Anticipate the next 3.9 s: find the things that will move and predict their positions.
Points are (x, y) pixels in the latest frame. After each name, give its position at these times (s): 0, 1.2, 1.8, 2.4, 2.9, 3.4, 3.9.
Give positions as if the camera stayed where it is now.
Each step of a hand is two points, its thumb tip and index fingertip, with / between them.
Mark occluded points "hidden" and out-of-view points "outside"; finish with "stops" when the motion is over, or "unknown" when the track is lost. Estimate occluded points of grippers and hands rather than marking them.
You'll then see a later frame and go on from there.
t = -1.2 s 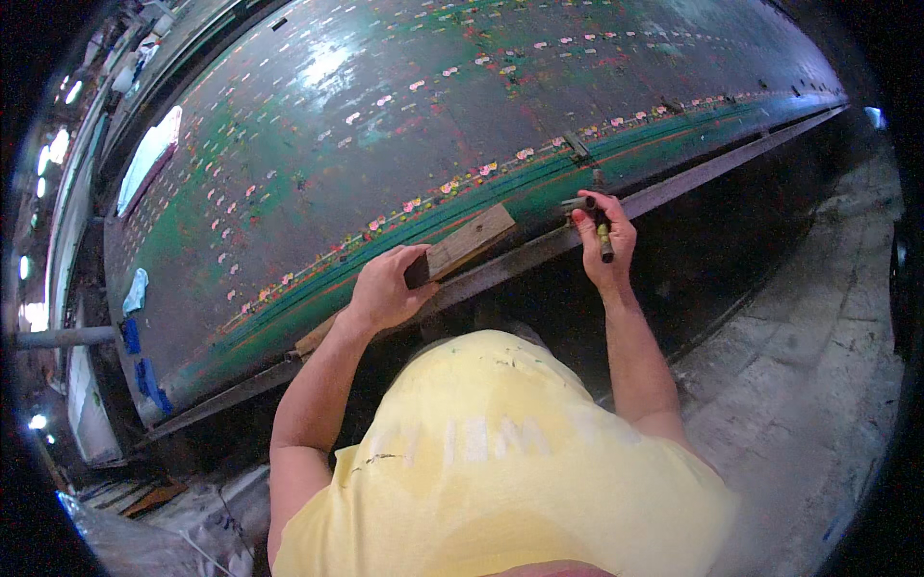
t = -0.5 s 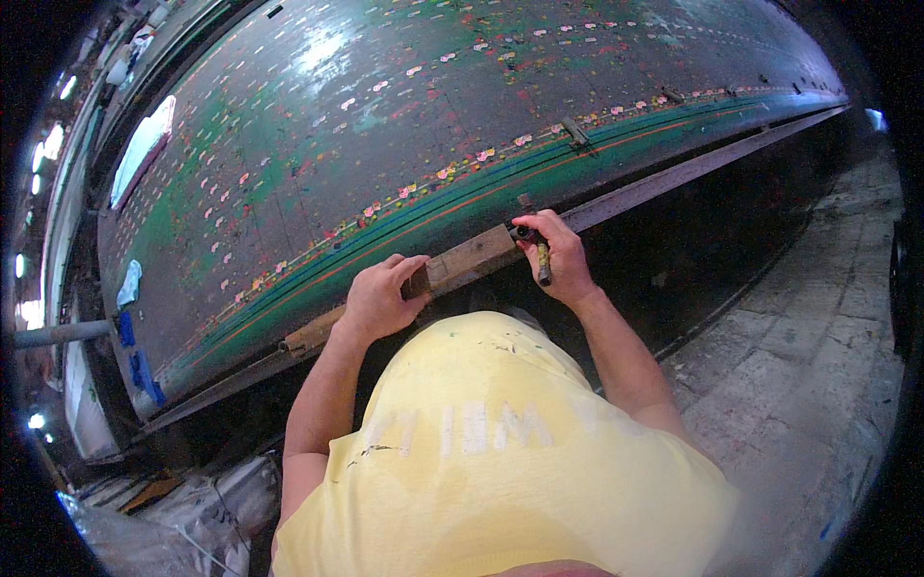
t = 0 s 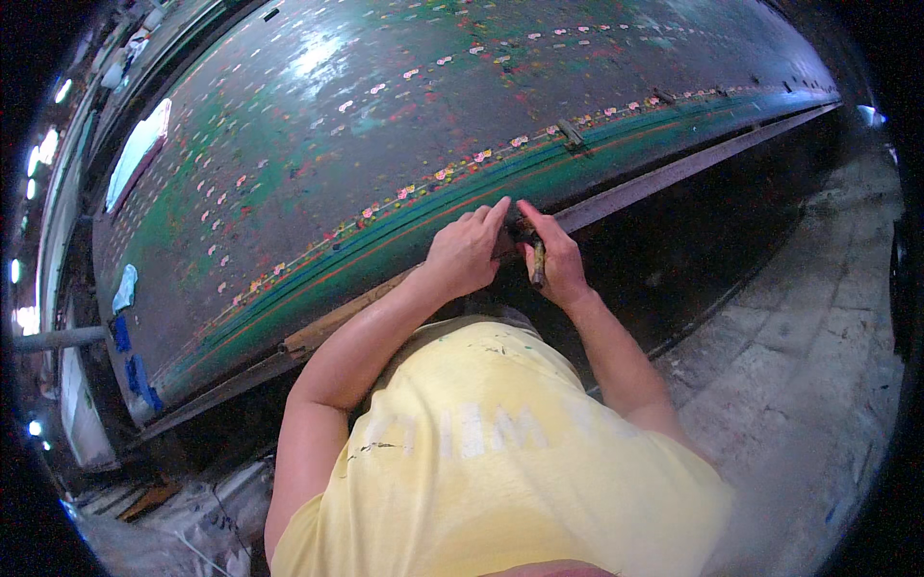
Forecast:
T-handle socket wrench with yellowish grip: (537, 261) (563, 282) (547, 290) (543, 294) (554, 292) (568, 283) (563, 268)
left hand: (492, 254)/(506, 200) (517, 236)/(519, 228) (516, 236)/(518, 226) (511, 241)/(515, 229) (506, 249)/(509, 238) (497, 252)/(494, 228) (484, 257)/(474, 233)
right hand: (527, 245)/(522, 207) (549, 266)/(538, 265) (547, 281)/(553, 260) (545, 275)/(546, 268) (531, 278)/(522, 282) (551, 272)/(543, 278) (542, 248)/(535, 255)

